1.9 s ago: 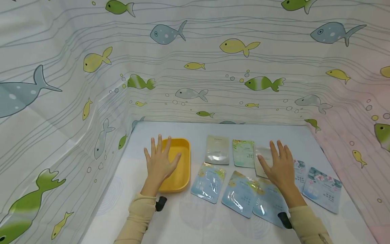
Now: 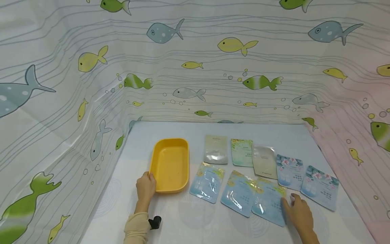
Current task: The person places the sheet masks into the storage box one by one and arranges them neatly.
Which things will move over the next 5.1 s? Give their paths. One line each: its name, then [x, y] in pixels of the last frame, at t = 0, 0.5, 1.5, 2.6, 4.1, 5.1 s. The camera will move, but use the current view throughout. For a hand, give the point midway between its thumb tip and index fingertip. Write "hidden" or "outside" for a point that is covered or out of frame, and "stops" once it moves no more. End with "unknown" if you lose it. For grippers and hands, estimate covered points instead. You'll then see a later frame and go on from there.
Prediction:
light blue sheet mask packet with yellow flowers: [269, 201] [269, 201] [270, 202] [251, 168] [186, 160] [167, 168]
right hand: [287, 199] [282, 208] [283, 212] [263, 177] [193, 163] [170, 170]

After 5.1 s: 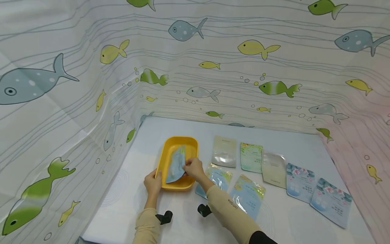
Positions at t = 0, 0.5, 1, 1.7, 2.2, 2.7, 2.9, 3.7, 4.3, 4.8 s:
right hand: [179, 168] [180, 173] [182, 174] [181, 176] [182, 176] [177, 175] [178, 172] [194, 169] [212, 168] [225, 170]

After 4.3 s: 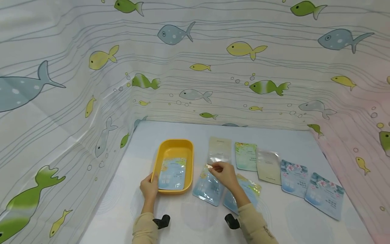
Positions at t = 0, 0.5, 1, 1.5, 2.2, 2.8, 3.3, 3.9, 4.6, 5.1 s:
right hand: [207, 169] [220, 170] [232, 175] [243, 181] [255, 192] [262, 202] [260, 203] [254, 202] stops

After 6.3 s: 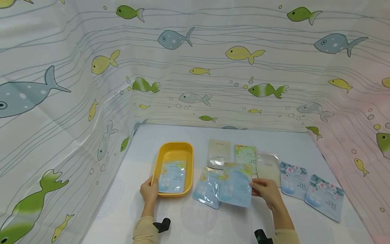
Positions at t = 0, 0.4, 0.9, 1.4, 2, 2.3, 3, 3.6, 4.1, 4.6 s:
light blue sheet mask packet with yellow flowers: [235, 184] [228, 179] [214, 174] [199, 171] [184, 171] [178, 173] [173, 176] stops
right hand: [249, 183] [239, 176] [224, 171] [208, 167] [193, 167] [187, 169] [181, 173] [181, 175] stops

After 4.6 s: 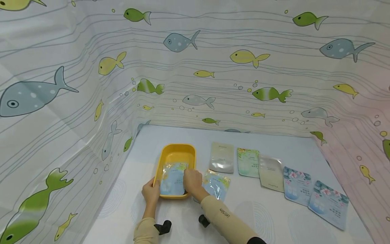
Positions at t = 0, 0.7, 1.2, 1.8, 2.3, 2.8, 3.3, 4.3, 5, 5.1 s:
light blue sheet mask packet with yellow flowers: [213, 190] [213, 190] [213, 190] [213, 190] [213, 190] [213, 190] [213, 190] [216, 184] [211, 176] [210, 175]
right hand: [183, 178] [182, 175] [196, 179] [223, 190] [222, 196] [221, 195] [222, 196] [225, 187] [221, 177] [219, 176]

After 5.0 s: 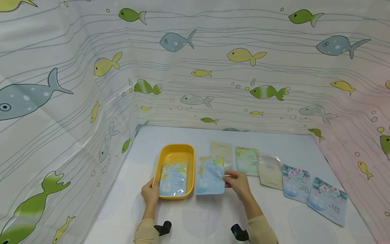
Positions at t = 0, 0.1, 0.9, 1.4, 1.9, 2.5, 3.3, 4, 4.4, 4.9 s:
light blue sheet mask packet with yellow flowers: [210, 176] [209, 175] [195, 171] [185, 173] [178, 175] [174, 177] stops
right hand: [220, 176] [218, 175] [203, 171] [192, 171] [185, 172] [182, 174] [182, 180] [180, 178] [179, 177] [194, 173]

